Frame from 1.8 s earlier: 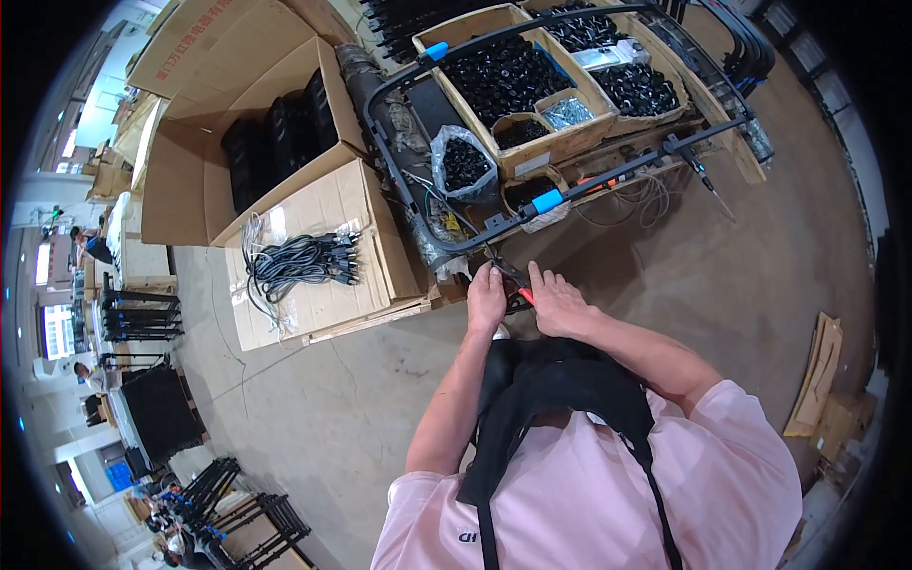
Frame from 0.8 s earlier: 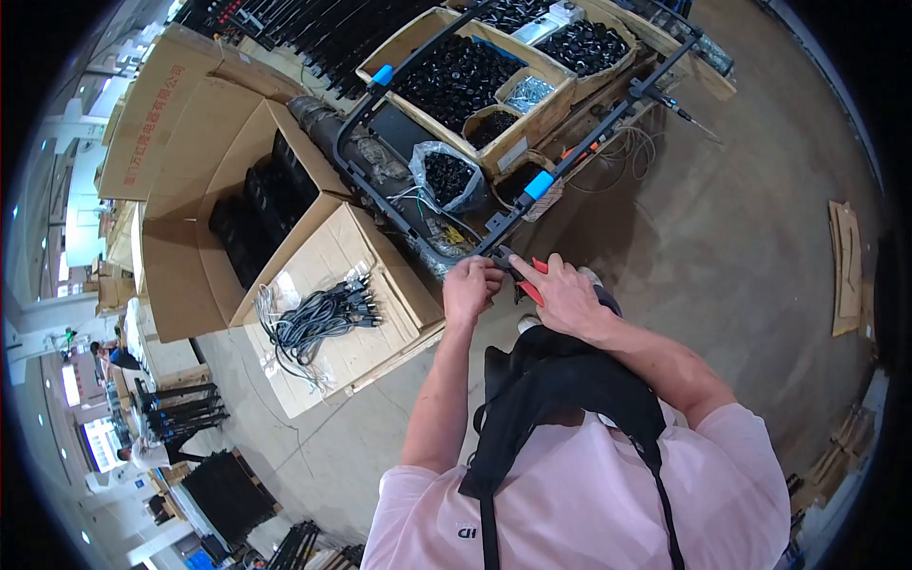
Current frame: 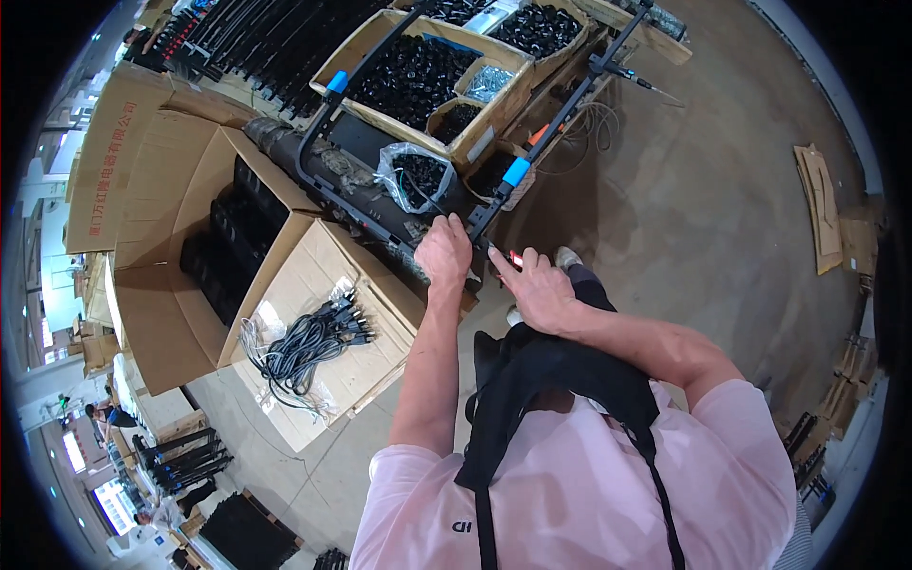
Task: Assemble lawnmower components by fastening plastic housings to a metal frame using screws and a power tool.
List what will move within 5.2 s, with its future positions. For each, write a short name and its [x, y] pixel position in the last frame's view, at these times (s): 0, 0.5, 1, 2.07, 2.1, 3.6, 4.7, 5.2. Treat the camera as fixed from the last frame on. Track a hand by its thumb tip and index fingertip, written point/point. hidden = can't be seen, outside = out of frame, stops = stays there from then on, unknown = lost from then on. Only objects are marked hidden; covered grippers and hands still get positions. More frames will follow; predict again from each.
red-handled pliers: [510, 259] [516, 262] [529, 235] [486, 236] stops
black power cord: [477, 266] [495, 282] [503, 263] hidden hidden hidden [499, 268] [499, 268]
black vented plastic housing cover: hidden hidden hidden [188, 279] [188, 279] [369, 186] [364, 194] [364, 194]
left hand: [454, 214]/[450, 232] [454, 215]/[448, 232] [450, 216]/[447, 232] [242, 281]/[240, 282] [233, 287]/[230, 291] [413, 237]/[388, 245] [468, 127]/[468, 128] [511, 181]/[515, 169]
right hand: [515, 286]/[496, 253] [543, 279]/[513, 249] [534, 251]/[537, 239] [560, 235]/[559, 223] [569, 231]/[568, 219] [421, 202]/[420, 184] [555, 160]/[556, 169] [533, 151]/[534, 161]

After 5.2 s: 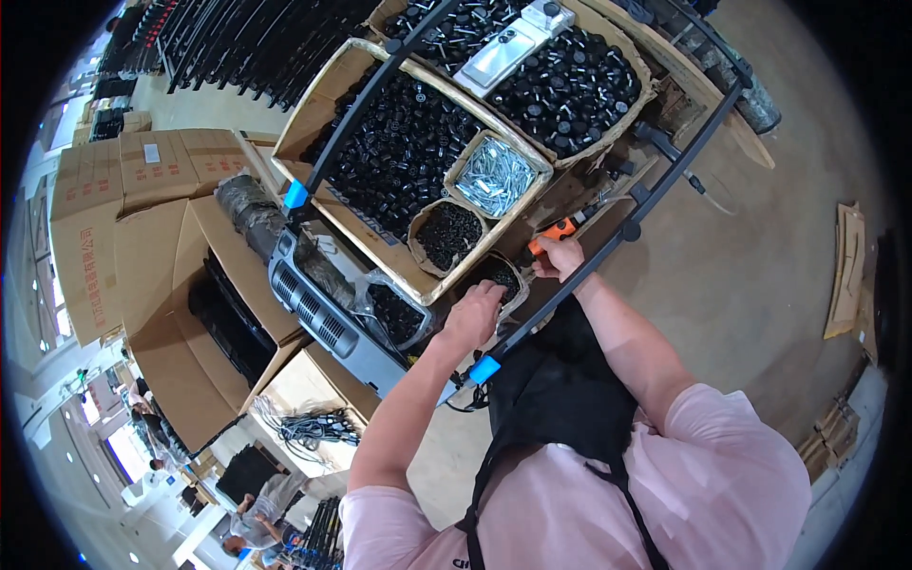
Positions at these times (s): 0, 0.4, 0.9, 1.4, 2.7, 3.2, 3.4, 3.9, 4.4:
orange pneumatic screwdriver: [554, 234] [558, 215] [608, 230] [654, 288] [490, 343] [438, 338] [404, 343] [319, 353] [310, 352]
handful of small black screws: hidden hidden hidden [515, 257] [452, 331] [430, 346] [414, 343] [384, 362] [393, 353]
left hand: [501, 307]/[509, 289] [503, 301]/[511, 277] [506, 265]/[502, 261] [517, 249]/[519, 255] [420, 314]/[435, 309] [399, 328]/[406, 319] [387, 328]/[392, 318] [361, 352]/[369, 342] [375, 345]/[379, 334]
right hand: [541, 240]/[540, 248] [537, 222]/[545, 226] [593, 233]/[585, 219] [633, 285]/[639, 252] [478, 368]/[441, 325] [429, 363]/[397, 320] [400, 366]/[367, 328] [324, 376]/[296, 347] [317, 374]/[294, 349]

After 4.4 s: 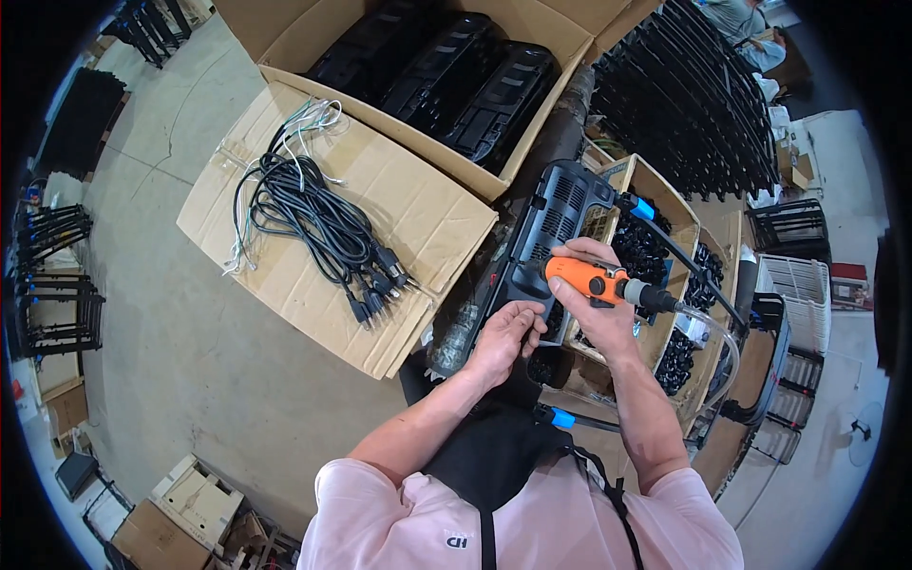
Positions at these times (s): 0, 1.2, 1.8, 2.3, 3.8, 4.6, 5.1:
orange pneumatic screwdriver: [590, 281] [567, 266] [630, 393] [634, 450] [580, 442] [578, 453] [568, 448]
handful of small black screws: [529, 332] hidden [526, 357] [542, 416] hidden [494, 421] [497, 417]
left hand: [531, 310]/[542, 310] [531, 300]/[541, 305] [533, 322]/[546, 325] [545, 389]/[557, 390] [510, 385]/[524, 365] [492, 395]/[502, 403] [491, 389]/[506, 397]
right hand: [555, 284]/[571, 245] [536, 279]/[541, 242] [601, 399]/[624, 362] [608, 455]/[626, 427] [555, 447]/[564, 420] [549, 459]/[557, 431] [540, 454]/[547, 424]

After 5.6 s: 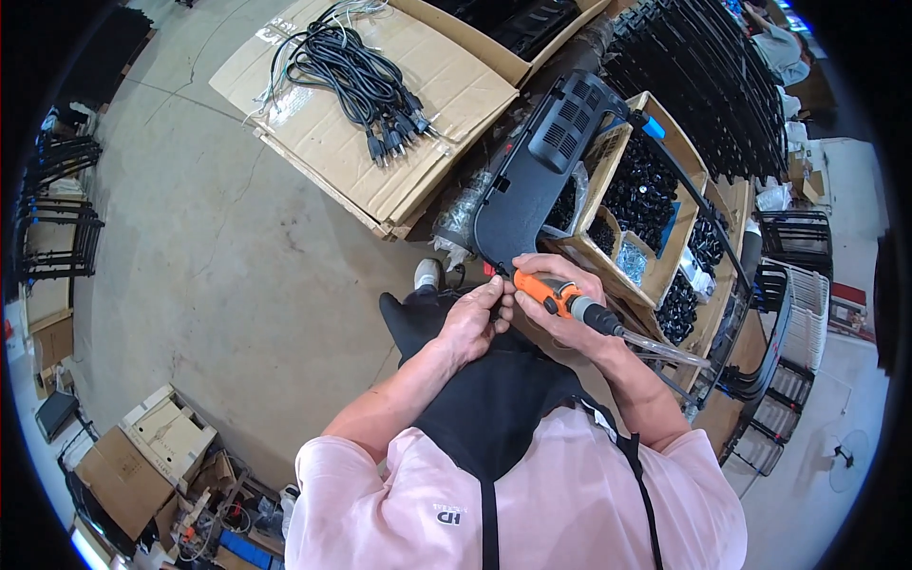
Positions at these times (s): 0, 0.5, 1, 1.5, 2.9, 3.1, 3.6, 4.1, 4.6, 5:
orange pneumatic screwdriver: [550, 292] [547, 284] [597, 276] [579, 240] [645, 199] [685, 192] [695, 117] [670, 109] [684, 107] [685, 99]
handful of small black screws: [496, 309] [487, 311] [494, 270] [498, 251] [539, 202] [583, 190] [610, 195] [606, 168] [611, 140] [609, 123]
left hand: [497, 281]/[511, 288] [491, 286]/[507, 286] [491, 237]/[505, 244] [493, 221]/[512, 227] [538, 166]/[553, 174] [583, 154]/[599, 166] [616, 172]/[624, 179] [607, 147]/[612, 152] [605, 113]/[616, 123] [600, 98]/[613, 104]
right hand: [525, 299]/[527, 268] [526, 297]/[525, 260] [562, 282]/[574, 237] [544, 248]/[557, 205] [610, 200]/[627, 163] [655, 184]/[668, 156] [677, 111]/[684, 99] [652, 109]/[654, 98] [663, 103]/[667, 87] [665, 95]/[669, 78]

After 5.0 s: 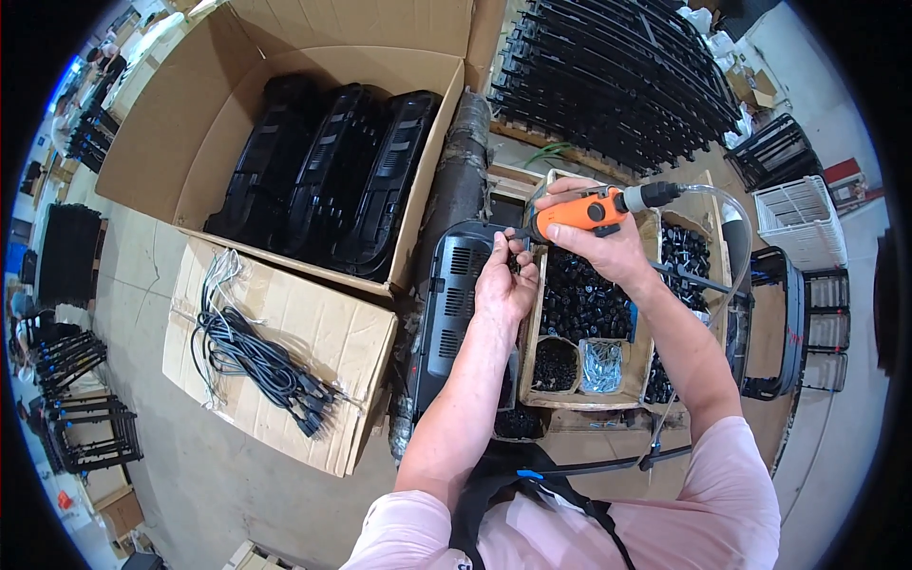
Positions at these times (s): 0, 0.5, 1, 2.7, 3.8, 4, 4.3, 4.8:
orange pneumatic screwdriver: [581, 214] [539, 190] [528, 191] [480, 225] [692, 401] [699, 404] [698, 388] [659, 369]
handful of small black screws: [514, 262] [525, 287] [512, 309] [518, 351] [522, 425] [517, 416] hidden hidden
left hand: [494, 234]/[511, 234] [514, 260]/[531, 258] [507, 277]/[519, 273] [504, 327]/[519, 325] [531, 410]/[540, 413] [530, 408]/[528, 405] [552, 420]/[543, 422] [574, 299]/[569, 283]
right hand: [552, 231]/[553, 188] [511, 212]/[513, 176] [502, 215]/[503, 193] [450, 253]/[448, 224] [673, 409]/[690, 370] [687, 412]/[701, 376] [691, 392]/[698, 362] [651, 371]/[658, 347]

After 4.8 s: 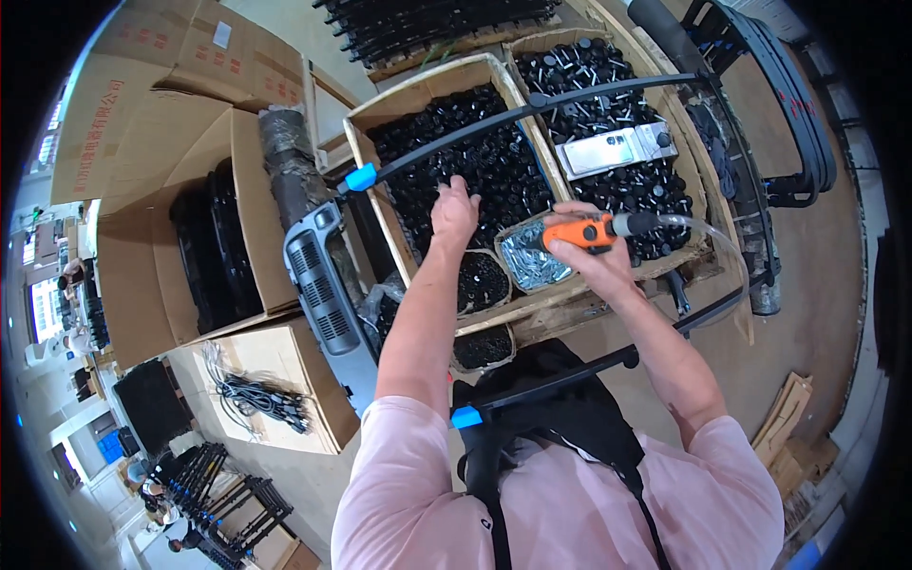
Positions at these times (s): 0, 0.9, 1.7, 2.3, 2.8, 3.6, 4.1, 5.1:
orange pneumatic screwdriver: [580, 234] [517, 184] stops
handful of black rubber feet: [456, 188] [448, 328] [459, 333] [459, 335] [424, 358] [377, 426] [366, 401] [364, 340]
small silver screws: hidden [536, 244] [534, 237] [453, 318] [411, 343] [352, 384] [358, 366] [342, 343]
left hand: [475, 199]/[460, 186] [436, 313]/[443, 305] [455, 318]/[465, 309] [450, 328]/[465, 325] [412, 349]/[428, 347] [362, 416]/[376, 408] [356, 397]/[366, 382] [355, 338]/[368, 326]
right hand: [554, 245]/[559, 208] [546, 247]/[545, 242] [528, 240]/[547, 239] [444, 316]/[462, 313] [422, 350]/[416, 342] [360, 388]/[349, 383] [353, 371]/[355, 363] [347, 350]/[342, 336]

